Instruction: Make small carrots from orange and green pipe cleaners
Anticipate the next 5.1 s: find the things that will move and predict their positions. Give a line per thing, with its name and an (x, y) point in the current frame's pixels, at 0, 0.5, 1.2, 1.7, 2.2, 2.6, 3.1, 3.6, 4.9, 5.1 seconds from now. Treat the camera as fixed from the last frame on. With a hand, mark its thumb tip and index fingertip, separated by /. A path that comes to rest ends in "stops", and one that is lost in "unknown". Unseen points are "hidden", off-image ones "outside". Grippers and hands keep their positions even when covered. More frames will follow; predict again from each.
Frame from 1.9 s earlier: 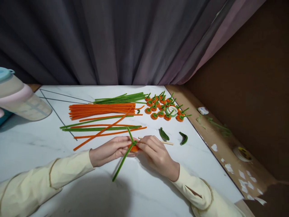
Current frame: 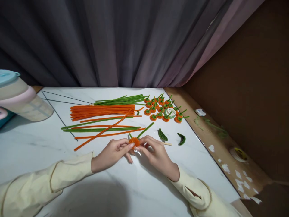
orange pipe-cleaner carrot with green stem: (135, 142) (134, 145) (133, 148) (133, 146) (132, 148) (129, 141) (120, 121) (119, 121) (121, 125) (121, 126)
thin wooden stick: (163, 143) (163, 143) (163, 143) (163, 143) (163, 143) (155, 139) (148, 134) (133, 152) (133, 138) (130, 133)
left hand: (135, 145)/(134, 152) (135, 147)/(137, 141) (134, 150)/(138, 146) (134, 147)/(135, 143) (135, 144)/(137, 144) (131, 136)/(133, 136) (120, 120)/(123, 115) (118, 121)/(120, 116) (123, 123)/(128, 122) (123, 123)/(129, 125)
right hand: (137, 146)/(138, 147) (145, 146)/(138, 144) (139, 145)/(138, 151) (138, 152)/(138, 152) (143, 147)/(136, 151) (152, 136)/(152, 132) (152, 138)/(150, 141) (120, 130)/(116, 124) (124, 134)/(117, 124) (129, 135)/(117, 124)

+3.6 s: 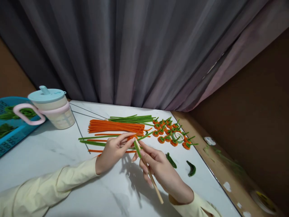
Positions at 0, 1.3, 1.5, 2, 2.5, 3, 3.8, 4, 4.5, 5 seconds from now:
orange pipe-cleaner carrot with green stem: (135, 140) (136, 144) (136, 145) (137, 148) (136, 149) (138, 143) (137, 139) (137, 139) (138, 141) (141, 153)
thin wooden stick: (149, 173) (148, 159) (146, 154) (143, 150) hidden hidden hidden (146, 149) (153, 158) (149, 157)
left hand: (134, 141)/(135, 136) (139, 143)/(142, 142) (139, 143)/(142, 145) (138, 144)/(141, 147) (139, 141)/(141, 146) (142, 145)/(143, 145) (138, 142)/(136, 149) (137, 144)/(139, 141) (138, 141)/(141, 134) (140, 151)/(139, 147)
right hand: (137, 149)/(131, 142) (139, 154)/(132, 143) (143, 155)/(132, 143) (146, 156)/(139, 160) (146, 156)/(133, 144) (146, 151)/(135, 144) (143, 150)/(136, 141) (143, 150)/(135, 141) (150, 158)/(147, 156) (155, 158)/(152, 155)

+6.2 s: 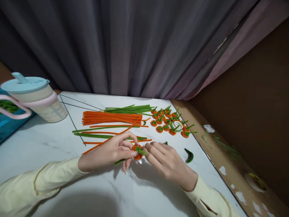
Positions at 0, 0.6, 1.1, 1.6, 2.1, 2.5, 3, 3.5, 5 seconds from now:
orange pipe-cleaner carrot with green stem: (137, 151) (138, 150) (140, 148) (140, 148) (140, 151) (142, 155) (141, 153) (144, 146) (144, 151)
left hand: (139, 152)/(137, 147) (137, 150)/(133, 147) (141, 154)/(136, 170) (141, 148)/(147, 144) (136, 144)/(137, 149) (137, 152)/(135, 157) (139, 149)/(138, 154) (146, 145)/(149, 143) (146, 148)/(144, 147)
right hand: (149, 157)/(143, 153) (145, 154)/(145, 160) (147, 154)/(146, 160) (146, 152)/(147, 161) (146, 153)/(149, 162) (146, 156)/(146, 163) (149, 159)/(145, 165) (150, 152)/(149, 158) (151, 151)/(151, 155)

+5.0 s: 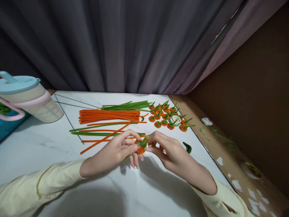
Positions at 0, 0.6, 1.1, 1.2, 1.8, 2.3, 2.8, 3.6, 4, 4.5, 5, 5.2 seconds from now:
orange pipe-cleaner carrot with green stem: (141, 146) (141, 149) (143, 144) (143, 143) (141, 146) (141, 146) (141, 149) (142, 155) (142, 155) (141, 158) (137, 164) (138, 168)
left hand: (142, 143)/(141, 142) (144, 144)/(142, 147) (140, 143)/(135, 145) (141, 143)/(135, 145) (145, 146)/(146, 139) (144, 146)/(146, 141) (143, 145)/(142, 144) (144, 151)/(143, 150) (144, 150)/(142, 149) (144, 155)/(141, 153) (141, 157)/(140, 159) (141, 160)/(140, 161)
right hand: (148, 146)/(148, 149) (152, 151)/(149, 157) (153, 146)/(151, 152) (154, 146)/(151, 151) (150, 147)/(148, 155) (147, 145)/(146, 155) (150, 149)/(150, 155) (145, 148)/(149, 156) (148, 154)/(150, 159) (149, 159)/(149, 168) (148, 178)/(150, 177) (152, 182)/(147, 166)

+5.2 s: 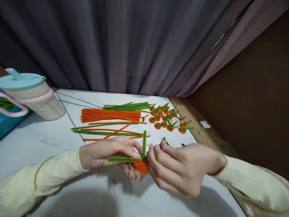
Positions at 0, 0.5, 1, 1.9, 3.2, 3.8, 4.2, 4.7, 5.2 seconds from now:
orange pipe-cleaner carrot with green stem: (141, 165) (142, 149) (142, 142) (143, 140) (142, 141) (145, 134) (145, 142) (146, 142) (146, 149)
left hand: (144, 157)/(143, 158) (139, 155)/(146, 151) (138, 139)/(139, 139) (140, 137)/(138, 142) (137, 143)/(141, 148) (146, 133)/(149, 133) (146, 137)/(149, 142) (149, 136)/(152, 142) (148, 145)/(146, 145)
right hand: (154, 179)/(149, 164) (150, 151)/(151, 160) (151, 146)/(150, 152) (151, 144)/(149, 150) (150, 147)/(146, 149) (152, 137)/(150, 142) (157, 145)/(154, 148) (151, 136)/(151, 142) (152, 155)/(146, 143)

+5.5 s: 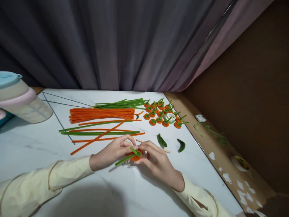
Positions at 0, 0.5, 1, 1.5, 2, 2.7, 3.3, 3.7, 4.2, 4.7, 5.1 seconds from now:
left hand: (139, 148)/(135, 146) (137, 154)/(140, 151) (136, 152)/(134, 148) (133, 152)/(135, 150) (132, 150)/(134, 151) (131, 148)/(131, 151) (126, 156)/(141, 158) (124, 152)/(135, 156) (129, 151)/(135, 155) (135, 142)/(137, 141) (142, 153)/(144, 156)
right hand: (136, 162)/(134, 150) (138, 157)/(144, 152) (137, 159)/(142, 152) (136, 159)/(141, 152) (136, 159)/(141, 151) (140, 154)/(142, 151) (140, 156)/(143, 156) (145, 155)/(144, 157) (144, 152)/(144, 156) (153, 157)/(145, 160) (149, 157)/(142, 161)

